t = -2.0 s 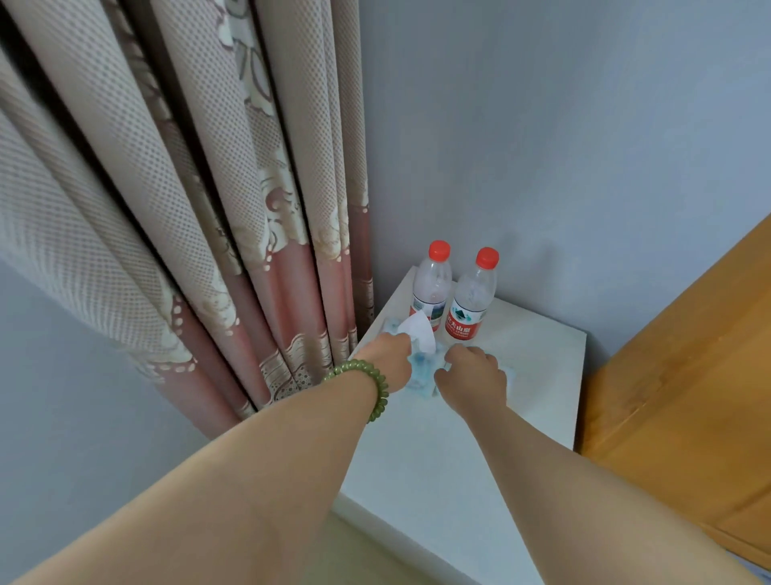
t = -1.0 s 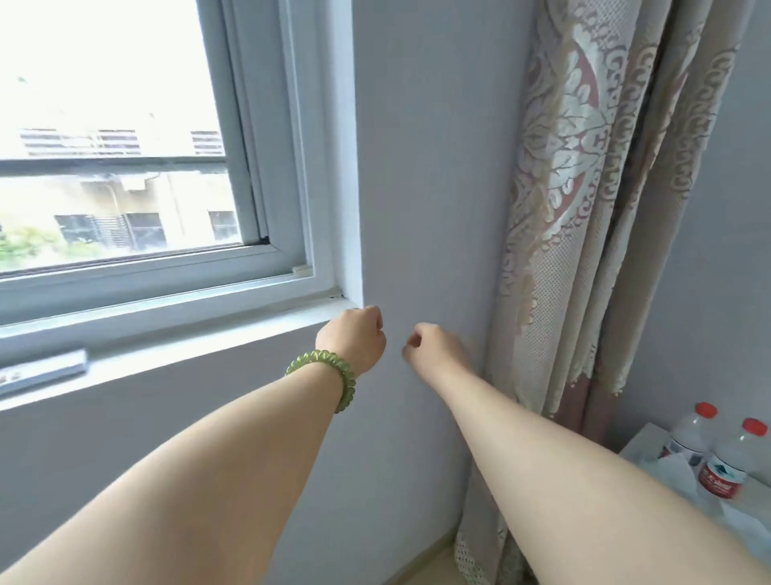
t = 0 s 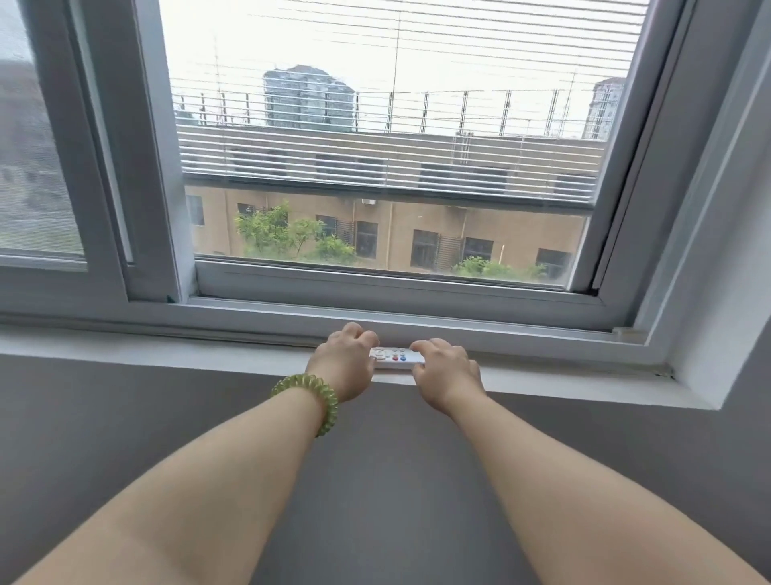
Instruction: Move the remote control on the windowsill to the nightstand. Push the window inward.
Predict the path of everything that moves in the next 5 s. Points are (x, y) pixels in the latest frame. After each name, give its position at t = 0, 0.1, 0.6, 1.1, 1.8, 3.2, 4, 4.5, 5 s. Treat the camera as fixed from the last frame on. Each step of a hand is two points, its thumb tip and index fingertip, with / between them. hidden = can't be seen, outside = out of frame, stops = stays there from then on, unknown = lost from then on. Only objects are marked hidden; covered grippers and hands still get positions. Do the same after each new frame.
white remote control: (395, 357) (397, 357) (397, 359) (448, 365) outside outside outside hidden hidden
left hand: (373, 352)/(375, 339) (378, 353)/(383, 342) (404, 365)/(387, 341) (442, 377)/(443, 339) outside outside outside outside (668, 349)/(645, 349)
right hand: (418, 358)/(411, 341) (411, 359)/(405, 344) (412, 359)/(407, 345) (453, 372)/(451, 343) outside outside outside outside (714, 377)/(687, 377)

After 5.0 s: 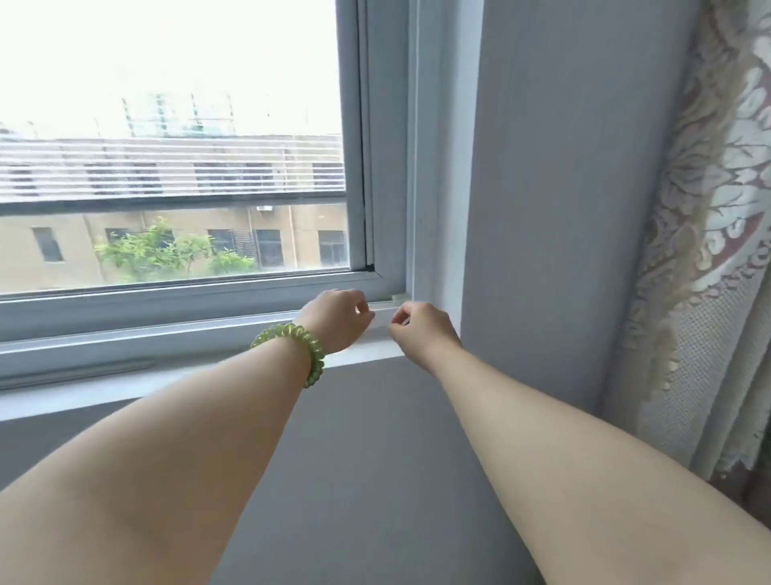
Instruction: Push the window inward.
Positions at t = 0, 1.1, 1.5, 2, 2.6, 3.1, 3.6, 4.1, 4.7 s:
left hand: (369, 307)/(364, 309) outside outside outside outside outside outside (34, 119)/outside (142, 113)/(79, 41)
right hand: (399, 322)/(388, 326) outside outside outside outside outside outside (86, 108)/(80, 74) (192, 122)/(187, 89)

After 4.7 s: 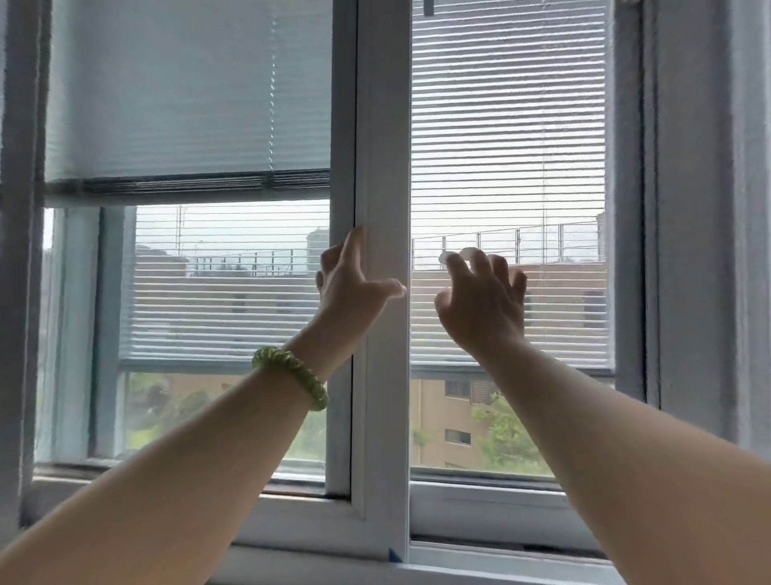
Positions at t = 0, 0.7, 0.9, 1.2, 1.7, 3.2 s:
sliding window sash with gray frame: (241, 229) (266, 229) (272, 234) (291, 255) (327, 261) (477, 263)
left hand: (405, 285)/(362, 221) (456, 280)/(414, 217) (446, 293)/(396, 222) (454, 285)/(404, 224) (479, 289)/(440, 241) (715, 309)/(659, 236)
right hand: (447, 291)/(445, 256) (459, 281)/(458, 239) (478, 292)/(474, 248) (520, 310)/(510, 269) (570, 316)/(558, 280) (726, 301)/(714, 260)

